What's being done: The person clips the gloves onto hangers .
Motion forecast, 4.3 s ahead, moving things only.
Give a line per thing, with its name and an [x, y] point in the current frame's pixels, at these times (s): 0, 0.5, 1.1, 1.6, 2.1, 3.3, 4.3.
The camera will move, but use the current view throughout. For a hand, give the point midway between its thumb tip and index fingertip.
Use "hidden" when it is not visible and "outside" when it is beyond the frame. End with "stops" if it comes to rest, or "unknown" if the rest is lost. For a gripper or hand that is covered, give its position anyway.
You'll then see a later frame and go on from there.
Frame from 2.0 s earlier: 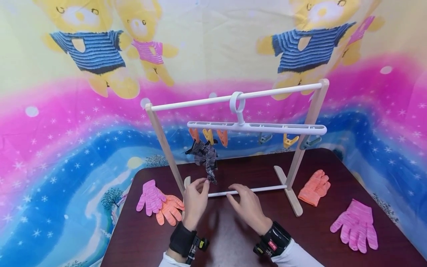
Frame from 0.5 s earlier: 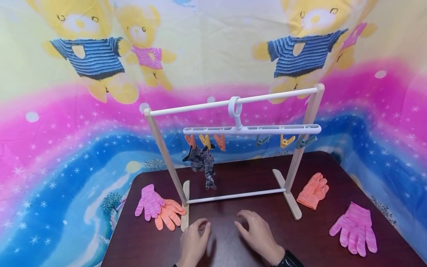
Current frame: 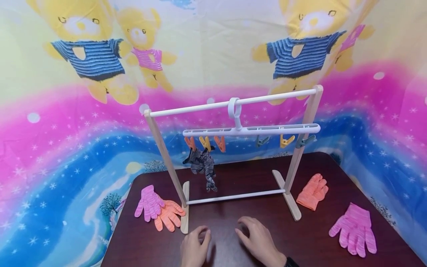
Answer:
left hand: [211, 231] [212, 236] [211, 239] [209, 238] [205, 235] [184, 224] [170, 208]
right hand: [239, 228] [241, 233] [241, 235] [239, 234] [237, 233] [218, 223] [201, 222]

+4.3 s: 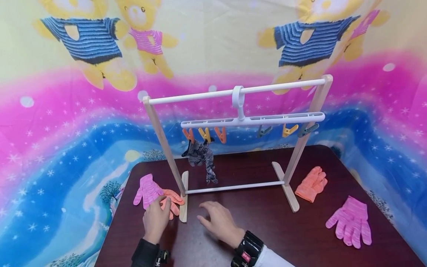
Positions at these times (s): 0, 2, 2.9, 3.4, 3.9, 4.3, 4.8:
left hand: [169, 198] [173, 201] [172, 207] [173, 211] [173, 202] [169, 201] [169, 206]
right hand: [200, 213] [193, 216] [194, 215] [196, 208] [201, 198] [206, 194] [213, 190]

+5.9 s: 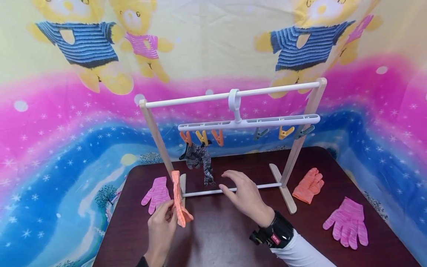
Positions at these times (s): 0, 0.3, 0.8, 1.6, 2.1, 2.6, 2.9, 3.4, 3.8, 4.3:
orange knit glove: [179, 200] [186, 198] [202, 195] [219, 189] [220, 189] [218, 189] [219, 190] [220, 190] [223, 188] [225, 186]
left hand: [178, 206] [186, 204] [203, 198] [220, 193] [222, 192] [219, 193] [220, 193] [222, 195] [223, 194] [225, 191]
right hand: [223, 181] [226, 177] [230, 172] [234, 151] [227, 141] [219, 141] [218, 143] [218, 140] [218, 140] [215, 138]

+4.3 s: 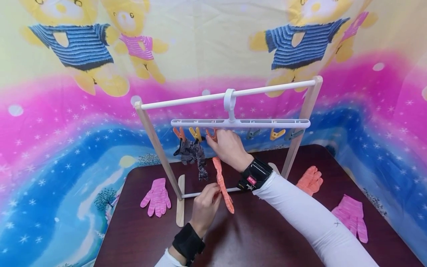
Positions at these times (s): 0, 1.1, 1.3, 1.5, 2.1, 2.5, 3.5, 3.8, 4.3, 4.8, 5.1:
orange knit glove: [223, 186] [220, 180] [218, 178] [217, 177] [215, 174] [215, 174] [216, 179] [218, 181] [216, 181] [214, 179] [213, 178]
left hand: [224, 191] [220, 184] [219, 183] [218, 181] [218, 179] [217, 178] [217, 181] [218, 183] [219, 184] [215, 182] [215, 182]
right hand: [213, 138] [214, 143] [214, 143] [214, 144] [213, 143] [213, 145] [210, 147] stops

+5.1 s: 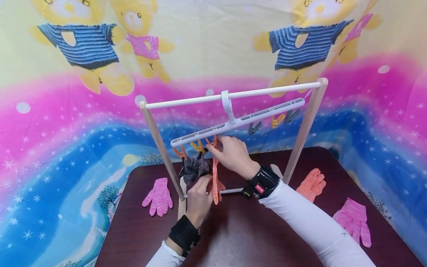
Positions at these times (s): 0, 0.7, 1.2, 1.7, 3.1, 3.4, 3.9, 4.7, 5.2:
left hand: [218, 181] [216, 181] [218, 184] [219, 190] [220, 205] [223, 210] [230, 214] [240, 220] [246, 224]
right hand: [214, 148] [226, 152] [230, 165] [234, 176] [242, 196] [245, 201] [256, 204] [284, 203] [305, 201]

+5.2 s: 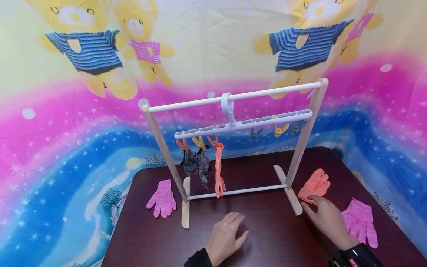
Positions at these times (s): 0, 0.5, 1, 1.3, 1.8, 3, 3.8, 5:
pink knit glove: [358, 220] [358, 220] [358, 220] [355, 225] [354, 226] [343, 229] [339, 233] [333, 236]
left hand: [249, 225] [255, 228] [260, 232] [261, 234] [262, 235] [264, 233] [264, 234] [264, 230]
right hand: [309, 202] [333, 203] [344, 209] [348, 216] [355, 215] [343, 216] [337, 218] [332, 222]

